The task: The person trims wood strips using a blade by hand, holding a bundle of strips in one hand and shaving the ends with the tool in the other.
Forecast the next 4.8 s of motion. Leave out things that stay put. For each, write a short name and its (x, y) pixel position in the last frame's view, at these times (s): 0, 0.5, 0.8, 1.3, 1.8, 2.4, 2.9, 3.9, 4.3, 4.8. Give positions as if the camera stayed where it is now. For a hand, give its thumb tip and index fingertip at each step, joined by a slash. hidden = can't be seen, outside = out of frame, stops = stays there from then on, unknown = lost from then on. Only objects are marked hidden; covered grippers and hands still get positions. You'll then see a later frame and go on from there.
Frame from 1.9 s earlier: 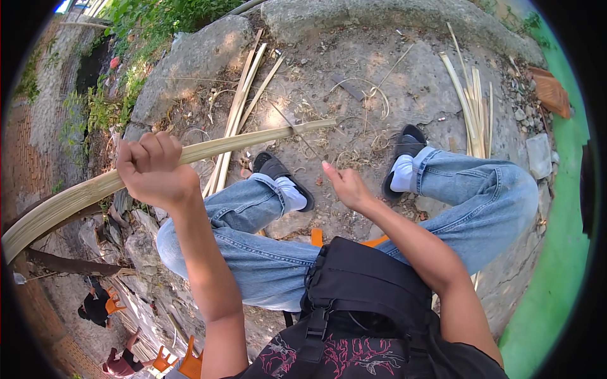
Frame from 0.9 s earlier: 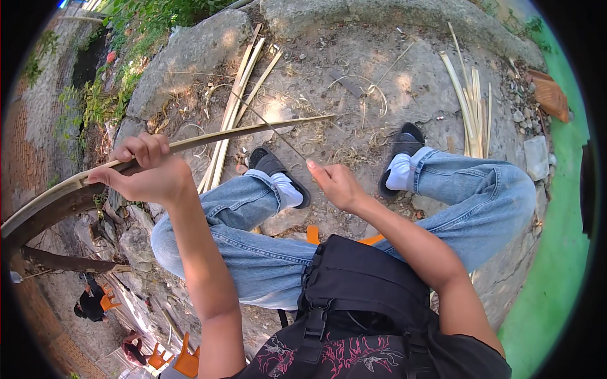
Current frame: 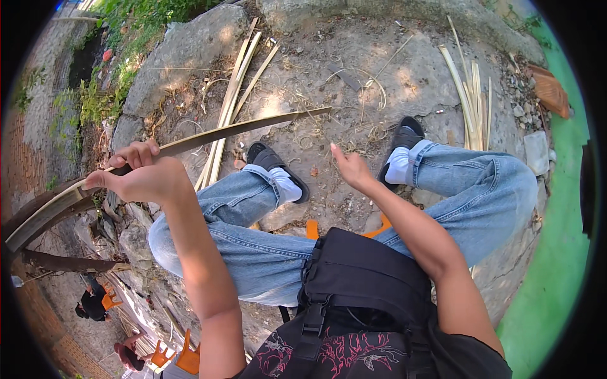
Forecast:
long thin knife: (317, 124) (281, 118) (266, 121) (255, 139) (306, 127) (256, 134) (312, 125) (279, 131) (296, 121) (299, 127)
left hand: (83, 191)/(120, 160) (85, 190)/(123, 159) (85, 193)/(125, 162) (85, 200)/(124, 166) (84, 193)/(125, 161) (82, 202)/(124, 166) (83, 198)/(124, 163) (87, 157)/(123, 173) (104, 154)/(124, 174) (106, 152)/(122, 170)
right hand: (327, 145)/(341, 174) (313, 145)/(332, 174) (301, 153)/(324, 180) (297, 160)/(324, 189) (319, 144)/(338, 174) (296, 161)/(320, 192) (324, 145)/(341, 174) (313, 152)/(334, 178) (320, 148)/(340, 174) (325, 144)/(342, 169)

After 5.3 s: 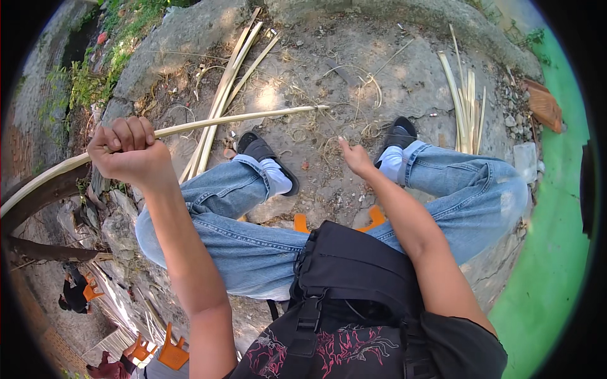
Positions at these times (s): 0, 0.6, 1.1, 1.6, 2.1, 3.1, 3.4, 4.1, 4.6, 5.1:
long pale wood strip: (165, 132) (153, 142) (158, 138) (153, 139) (151, 129) (163, 134) (163, 135) (167, 137) (159, 133) (158, 132)
long thin knife: (327, 119) (303, 116) (328, 120) (328, 121) (334, 118) (276, 112) (276, 112) (314, 118) (295, 107) (312, 113)
left hand: (98, 125)/(112, 146) (89, 141)/(100, 159) (94, 133)/(103, 152) (90, 143)/(101, 161) (93, 114)/(106, 141) (100, 127)/(114, 160) (99, 128)/(114, 158) (101, 124)/(112, 158) (96, 126)/(107, 161) (98, 124)/(108, 161)
right hand: (336, 135)/(345, 157) (321, 131)/(333, 150) (344, 130)/(355, 147) (341, 136)/(350, 151) (339, 141)/(359, 149) (309, 137)/(327, 166) (307, 139)/(324, 167) (325, 130)/(337, 155) (320, 131)/(332, 155) (325, 132)/(337, 154)

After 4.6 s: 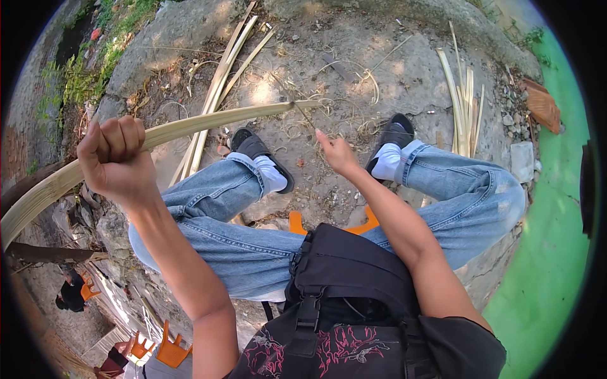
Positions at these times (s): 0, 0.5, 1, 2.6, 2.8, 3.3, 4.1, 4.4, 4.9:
long pale wood strip: (158, 135) (158, 133) (164, 138) (168, 150) (178, 147) (161, 147) (151, 145) (151, 149) (158, 144)
long thin knife: (297, 106) (314, 113) (329, 118) (288, 112) (322, 121) (313, 123) (323, 116) (268, 114) (313, 117)
left hand: (93, 127)/(105, 163) (95, 125)/(106, 162) (97, 124)/(109, 159) (111, 166)/(118, 187) (116, 165)/(124, 187) (96, 157)/(107, 183) (95, 132)/(104, 165) stops
right hand: (322, 132)/(333, 156) (327, 133)/(338, 154) (339, 134)/(349, 154) (315, 135)/(335, 165) (335, 136)/(347, 162) (326, 135)/(338, 158) (331, 129)/(339, 155) (296, 137)/(311, 164) (321, 133)/(332, 155)

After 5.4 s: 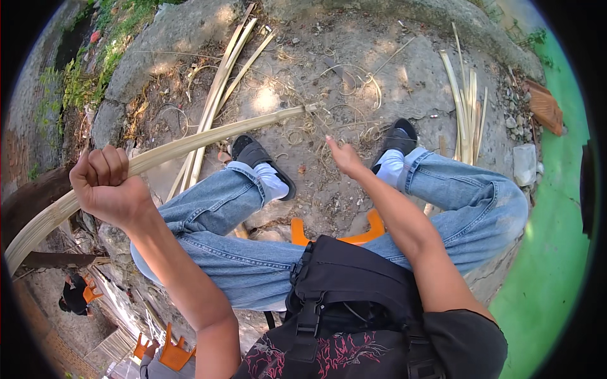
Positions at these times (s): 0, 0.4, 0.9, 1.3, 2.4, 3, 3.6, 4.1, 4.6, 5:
long pale wood strip: (148, 160) (145, 164) (145, 163) (151, 154) (141, 158) (125, 171) (107, 188) (103, 193) (108, 185) (136, 153)
long thin knife: (317, 120) (304, 121) (307, 117) (324, 118) (298, 121) (339, 114) (342, 129) (303, 146) (387, 97) (323, 107)
left hand: (82, 150)/(95, 185) (83, 152)/(95, 186) (82, 146)/(94, 183) (87, 147)/(99, 183) (58, 161)/(90, 179) (43, 189)/(72, 206) (37, 222)/(63, 233) (37, 229)/(64, 237) (37, 203)/(68, 215) (68, 149)/(97, 168)
right hand: (327, 133)/(339, 156) (327, 138)/(339, 161) (324, 132)/(334, 155) (324, 134)/(332, 160) (310, 169)/(325, 177) (333, 147)/(346, 153) (352, 148)/(363, 159) (321, 154)/(334, 164) (387, 109)/(395, 127) (344, 128)/(348, 145)

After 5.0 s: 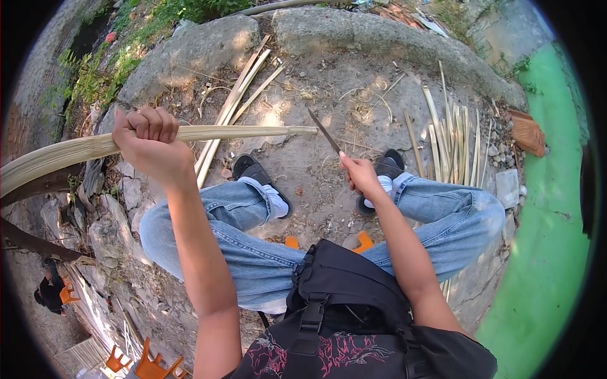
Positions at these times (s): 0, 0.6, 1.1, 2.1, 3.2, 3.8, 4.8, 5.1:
long pale wood strip: (182, 133) (137, 160) (120, 175) (112, 181) (149, 151) (167, 148) (159, 159) (162, 160)
long thin knife: (325, 133) (322, 145) (322, 177) (365, 121) (354, 124) (289, 136) (314, 152) (313, 145)
left hand: (118, 110)/(140, 136) (68, 150)/(91, 174) (56, 174)/(80, 192) (54, 188)/(77, 202) (79, 138)/(106, 162) (97, 134)/(117, 164) (94, 150)/(108, 176) (94, 152)/(111, 175)
right hand: (342, 151)/(344, 167) (337, 167)/(341, 183) (330, 189)/(342, 204) (368, 135)/(380, 143) (370, 142)/(377, 161) (305, 157)/(309, 177) (320, 162)/(328, 182) (319, 158)/(326, 177)

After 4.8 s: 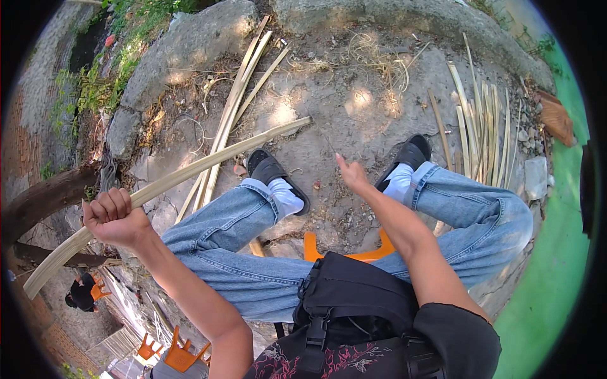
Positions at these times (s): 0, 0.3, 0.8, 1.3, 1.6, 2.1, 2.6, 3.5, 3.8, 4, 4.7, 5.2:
long pale wood strip: (151, 190) (153, 192) (155, 196) (173, 181) (173, 179) (175, 183) (176, 177) stops
long thin knife: (329, 142) (327, 135) (323, 135) (307, 125) (296, 128) (272, 137) (289, 128) (290, 130) (290, 130) (290, 127) (270, 137) (300, 122)
left hand: (85, 200)/(104, 220) (86, 200)/(106, 219) (82, 202)/(110, 224) (106, 185)/(131, 205) (104, 184)/(127, 204) (100, 187)/(126, 209) (104, 186)/(129, 208) (103, 188)/(131, 212) (103, 179)/(128, 203) stops
right hand: (336, 154)/(347, 174) (334, 150)/(344, 168) (339, 145)/(359, 162) (338, 151)/(349, 178) (323, 156)/(339, 177) (314, 166)/(328, 185) (317, 158)/(330, 179) (324, 158)/(335, 179) (322, 157)/(332, 178) (319, 156)/(331, 175) (306, 165)/(318, 185) (321, 153)/(333, 172)

